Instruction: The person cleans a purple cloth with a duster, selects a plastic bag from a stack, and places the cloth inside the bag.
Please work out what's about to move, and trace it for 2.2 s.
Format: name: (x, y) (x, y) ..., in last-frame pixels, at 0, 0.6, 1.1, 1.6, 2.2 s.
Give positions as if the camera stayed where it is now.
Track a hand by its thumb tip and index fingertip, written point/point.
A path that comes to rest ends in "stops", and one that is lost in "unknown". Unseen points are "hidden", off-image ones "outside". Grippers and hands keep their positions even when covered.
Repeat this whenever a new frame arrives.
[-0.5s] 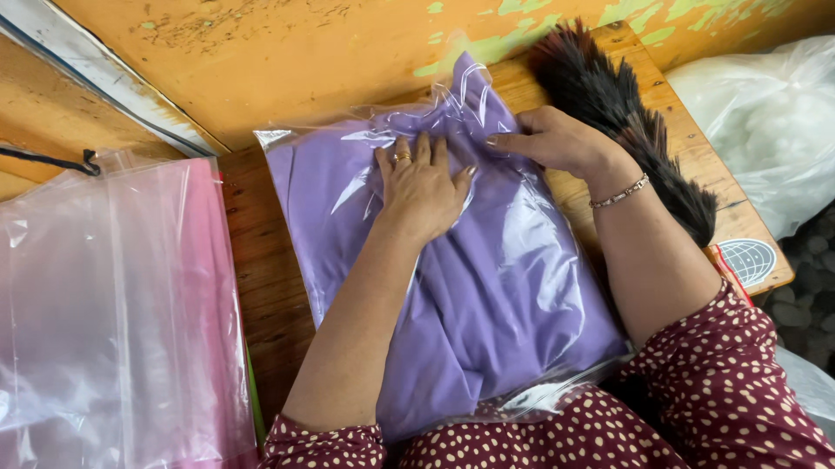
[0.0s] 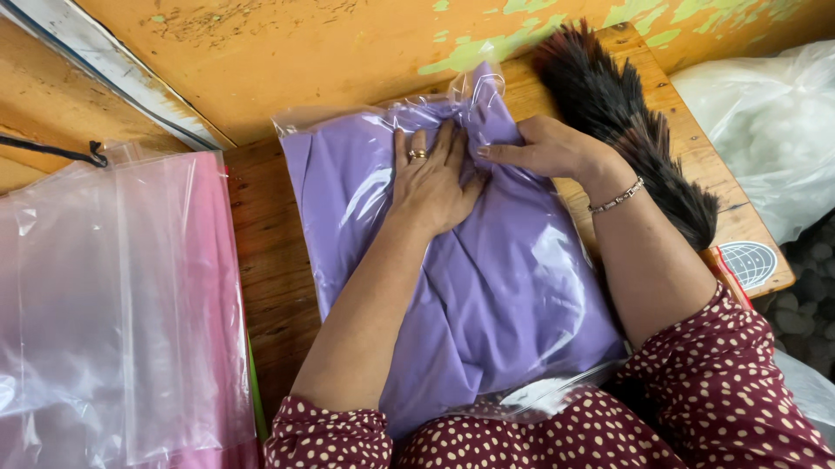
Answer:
clear plastic bag with purple cloth: (459, 263) (453, 262) (446, 264) (450, 262) (437, 252)
left hand: (481, 175)/(460, 130) (477, 176)/(447, 134) (414, 174)/(371, 131) (414, 173)/(374, 132) (379, 192)/(336, 155)
right hand: (487, 153)/(514, 161) (498, 148)/(522, 148) (446, 160)/(447, 121) (466, 157)/(470, 115) (463, 241)/(475, 178)

